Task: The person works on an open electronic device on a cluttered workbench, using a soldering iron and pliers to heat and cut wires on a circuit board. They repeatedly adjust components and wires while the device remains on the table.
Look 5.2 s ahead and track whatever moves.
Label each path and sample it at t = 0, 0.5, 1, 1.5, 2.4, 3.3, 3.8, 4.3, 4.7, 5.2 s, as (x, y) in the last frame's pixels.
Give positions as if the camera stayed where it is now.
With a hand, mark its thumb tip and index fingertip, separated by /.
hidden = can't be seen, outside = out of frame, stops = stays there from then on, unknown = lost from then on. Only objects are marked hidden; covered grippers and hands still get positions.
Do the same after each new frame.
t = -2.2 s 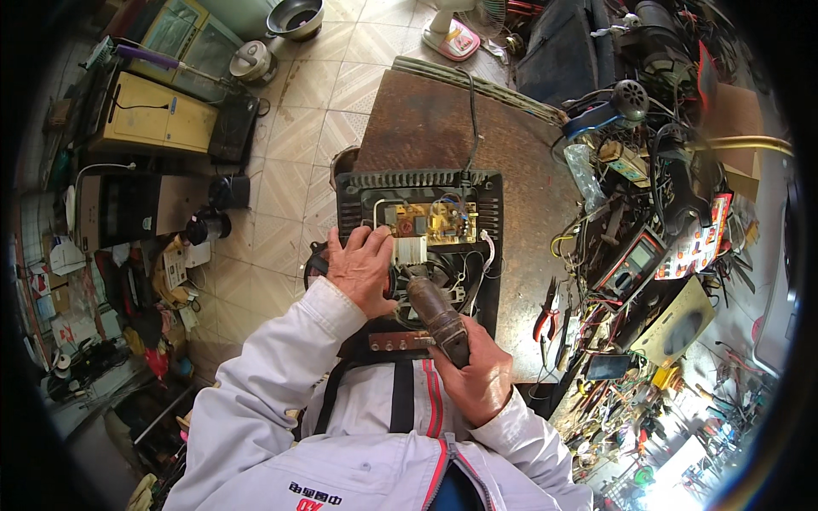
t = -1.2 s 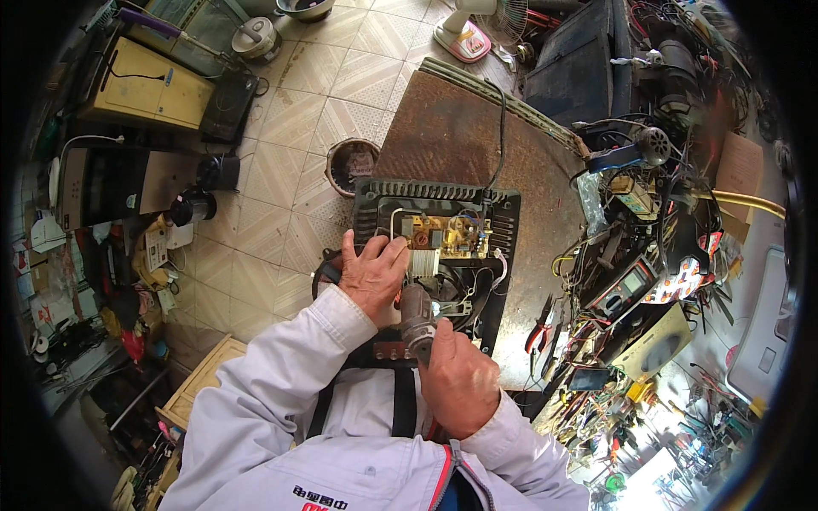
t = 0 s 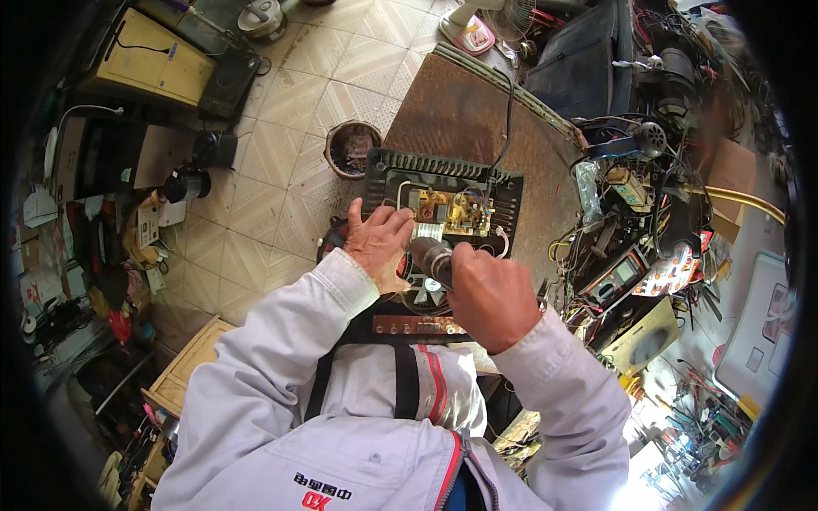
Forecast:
brown electric screwdriver: (432, 258) (428, 264) (427, 264) (426, 265) (431, 262) (531, 344) (496, 335) (492, 335) (508, 345) (501, 360)
left hand: (404, 287)/(409, 224) (404, 286)/(409, 225) (403, 286)/(409, 224) (404, 281)/(408, 222) (399, 282)/(410, 220) (411, 261)/(416, 209) (436, 231)/(458, 178) (469, 227)/(485, 205) (539, 276)/(541, 273) (539, 290)/(542, 283)
right hand: (463, 276)/(469, 271) (459, 284)/(463, 280) (458, 284)/(462, 281) (458, 286)/(462, 281) (460, 284)/(463, 278) (511, 365)/(532, 357) (477, 359)/(509, 342) (474, 359)/(503, 341) (495, 363)/(510, 358) (491, 377)/(508, 368)

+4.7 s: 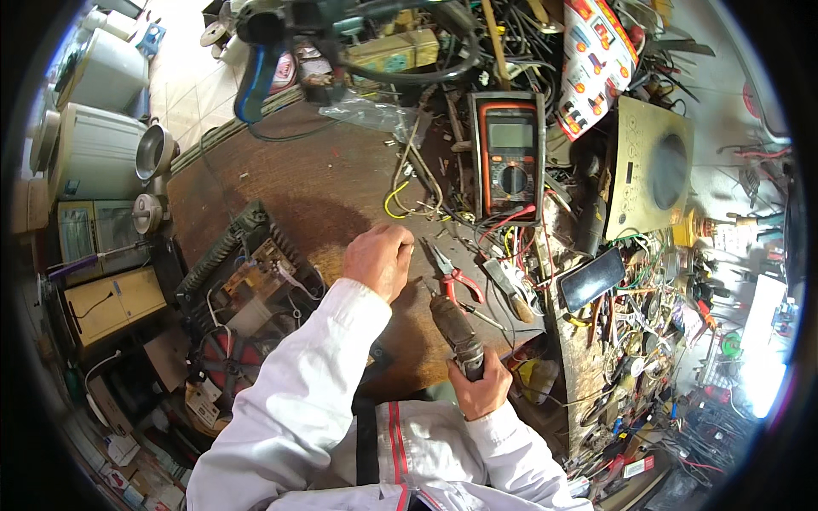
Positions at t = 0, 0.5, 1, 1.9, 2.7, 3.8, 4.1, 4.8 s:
brown electric screwdriver: (458, 333) (461, 354) (493, 367) (379, 391) (343, 365) (259, 319) (252, 311) (234, 307)
small metal screw: hidden hidden (402, 273) (289, 350) (252, 337) hidden hidden hidden
left hand: (408, 246)/(407, 242) (449, 247)/(447, 237) (392, 279)/(396, 269) (272, 345)/(274, 337) (233, 329)/(248, 328) (245, 311)/(255, 289) stops
right hand: (451, 365)/(474, 344) (460, 381)/(479, 356) (485, 407)/(501, 376) (398, 426)/(394, 390) (358, 417)/(358, 364) (274, 358)/(257, 308) (266, 346)/(250, 300) (249, 334)/(227, 296)

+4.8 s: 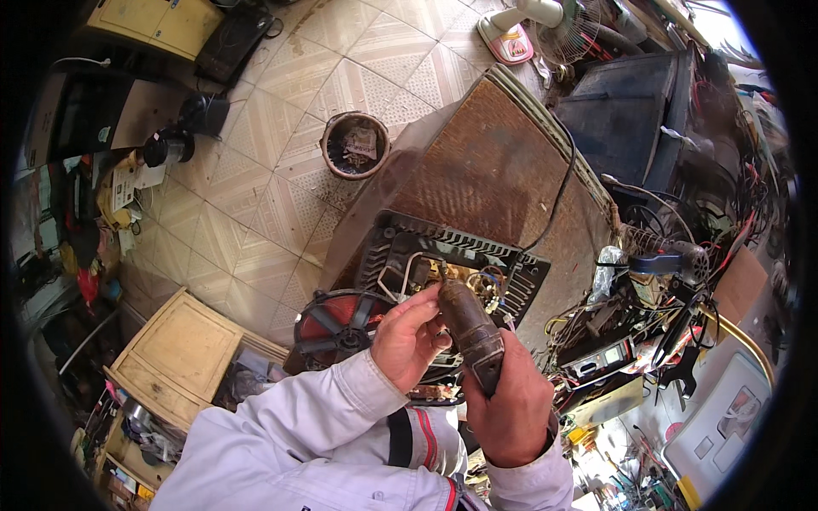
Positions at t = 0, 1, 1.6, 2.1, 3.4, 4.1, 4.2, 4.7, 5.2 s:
brown electric screwdriver: (472, 331) (476, 325) (473, 323) (507, 409) (501, 439) (464, 440) (461, 440) (480, 423) (519, 398)
left hand: (435, 304)/(451, 285) (441, 304)/(460, 290) (442, 303)/(460, 289) (448, 342)/(462, 327) (503, 382)/(502, 382) (418, 373)/(428, 379) (416, 373)/(424, 380) (445, 354)/(452, 362) (468, 401)/(470, 390)
right hand: (474, 372)/(497, 334) (474, 369)/(502, 324) (484, 369)/(502, 318) (504, 443)/(533, 410) (479, 460)/(506, 446) (457, 466)/(483, 442) (455, 468)/(482, 442) (461, 451)/(491, 430) (499, 426)/(525, 406)

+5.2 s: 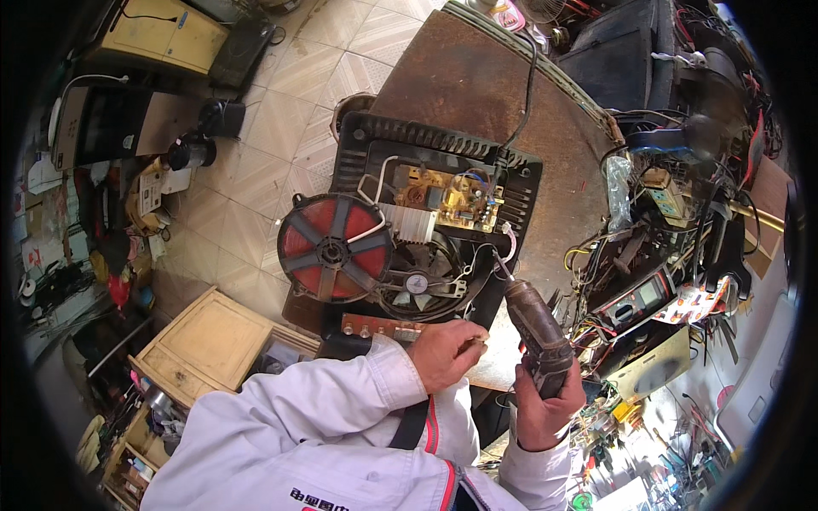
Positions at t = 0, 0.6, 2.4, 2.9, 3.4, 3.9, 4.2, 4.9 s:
brown electric screwdriver: (538, 332) (529, 302) (528, 278) (526, 279) (514, 279) (568, 338) (522, 343) (495, 337)
left hand: (481, 346)/(483, 333) (462, 306)/(472, 288) (463, 309)/(471, 289) (463, 309)/(471, 290) (463, 306)/(470, 289) (461, 313)/(470, 298) (347, 292)/(348, 270) (295, 261)/(262, 225)
right hand: (516, 370)/(547, 344) (517, 339)/(543, 309) (526, 316)/(548, 286) (527, 315)/(545, 283) (552, 296)/(546, 268) (549, 372)/(574, 347) (506, 366)/(536, 350) (485, 368)/(510, 340)

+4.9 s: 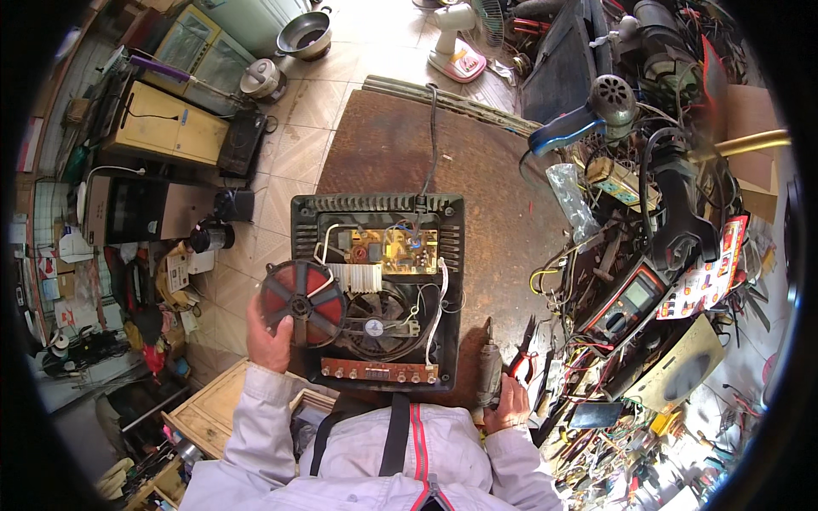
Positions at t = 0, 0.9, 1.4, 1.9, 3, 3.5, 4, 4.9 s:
brown electric screwdriver: (489, 373) (497, 416) (496, 409) (493, 413) (493, 412) (492, 412) (493, 424) (495, 420)
beige cord with yellow wire end: (547, 277) (547, 277) (547, 277) (557, 259) (549, 259) (527, 250) (542, 252) (542, 252)
left hand: (284, 317)/(257, 291) (509, 332)/(512, 326) (500, 335)/(504, 324) (544, 294)/(548, 284) (533, 273)/(527, 262) (518, 243)/(513, 235) (537, 314)/(542, 313) (530, 364)/(541, 344)
right hand: (486, 405)/(503, 373) (478, 443)/(516, 423) (474, 437)/(515, 418) (471, 443)/(509, 423) (472, 442)/(510, 422) (468, 443)/(508, 425) (469, 452)/(505, 437) (472, 449)/(510, 434)

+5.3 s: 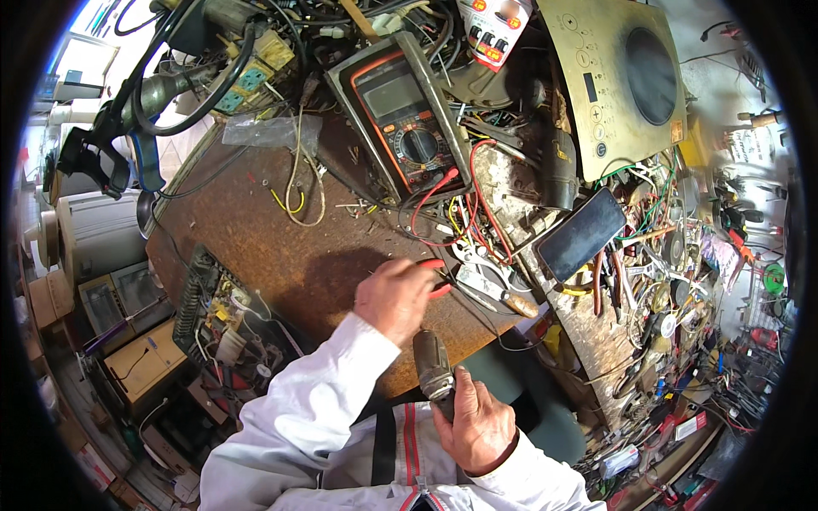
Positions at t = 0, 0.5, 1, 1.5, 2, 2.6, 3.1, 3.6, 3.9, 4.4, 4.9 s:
brown electric screwdriver: (432, 364) (435, 363) (459, 353) (400, 423) (356, 452) (365, 402) (334, 386) (334, 383) (340, 376) (333, 382) (338, 384)
round red and black induction coil: (225, 387) (225, 387) (225, 387) (225, 387) (225, 387) (225, 387) (225, 387) (225, 387) (225, 387) (232, 391) (240, 371)
red-handled needle-nose pliers: (432, 277) (432, 277) (434, 269) (389, 291) stops
left hand: (429, 284)/(428, 274) (381, 281)/(383, 267) (406, 267)/(410, 261) (290, 410)/(295, 403) (277, 408)/(285, 405) (295, 374)/(276, 362) (298, 355)/(281, 346) (299, 356)/(281, 347) (276, 373)/(252, 361) (210, 399)/(215, 391) (218, 382)/(220, 372)
right hand: (437, 411)/(462, 368) (440, 407)/(464, 365) (468, 390)/(481, 345) (416, 476)/(424, 421) (387, 479)/(355, 443) (376, 450)/(381, 410) (351, 427)/(343, 386) stops

